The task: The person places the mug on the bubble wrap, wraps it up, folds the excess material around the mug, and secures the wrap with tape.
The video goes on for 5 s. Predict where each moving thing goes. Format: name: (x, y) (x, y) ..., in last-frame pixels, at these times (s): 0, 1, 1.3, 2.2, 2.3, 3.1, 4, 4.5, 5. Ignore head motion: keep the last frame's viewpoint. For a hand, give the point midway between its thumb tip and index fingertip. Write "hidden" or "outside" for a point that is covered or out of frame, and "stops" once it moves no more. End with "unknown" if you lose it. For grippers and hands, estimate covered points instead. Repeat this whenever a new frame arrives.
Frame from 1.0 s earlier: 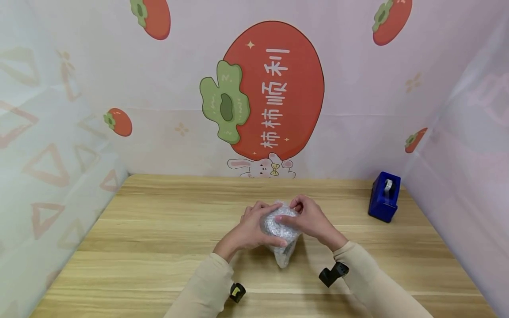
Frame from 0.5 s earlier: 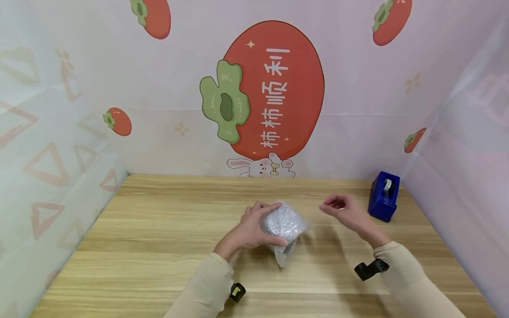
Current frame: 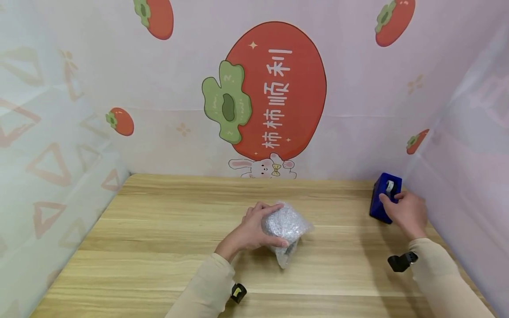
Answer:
strip of clear tape: hidden hidden hidden (389, 194) (389, 195) (390, 197) (390, 201) (387, 206) (386, 203)
right hand: (384, 201) (380, 205) (390, 205) (388, 205) (389, 204) (387, 203) (384, 209) (381, 218) (380, 210)

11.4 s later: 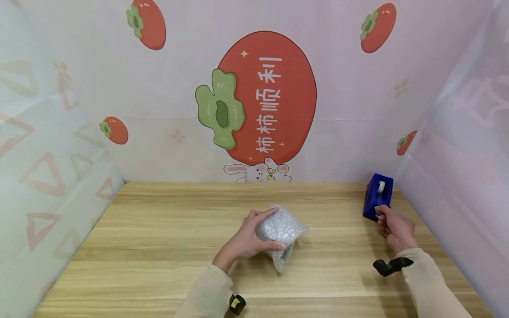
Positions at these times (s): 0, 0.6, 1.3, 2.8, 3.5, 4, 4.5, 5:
strip of clear tape: (379, 208) (379, 208) (367, 216) (284, 220) (277, 222) hidden hidden hidden
right hand: (375, 210) (376, 211) (359, 218) (281, 223) (272, 227) stops

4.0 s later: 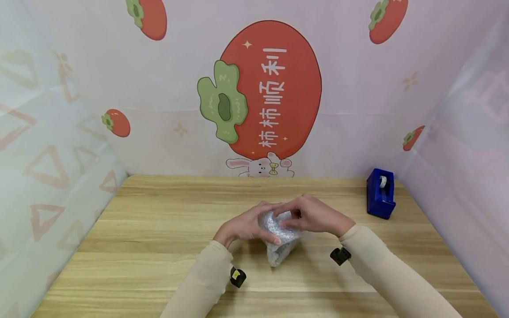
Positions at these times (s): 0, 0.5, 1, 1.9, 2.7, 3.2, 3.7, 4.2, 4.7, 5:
left hand: (280, 224) (280, 225) (279, 224) (281, 224) (281, 224) (281, 224) (281, 224) (282, 219) (280, 211) (272, 206)
right hand: (274, 224) (274, 223) (275, 220) (276, 227) (273, 222) (286, 222) (292, 228) stops

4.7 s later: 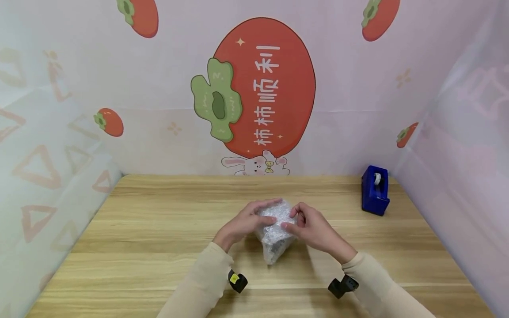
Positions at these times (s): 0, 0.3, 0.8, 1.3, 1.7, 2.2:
bubble-wrapped mug: (276, 228) (276, 227) (278, 228) (275, 224) (269, 212) hidden
left hand: (275, 209) (267, 205) (247, 212) (252, 217) (246, 205) unknown
right hand: (284, 223) (287, 224) (294, 230) (285, 228) (278, 219) unknown

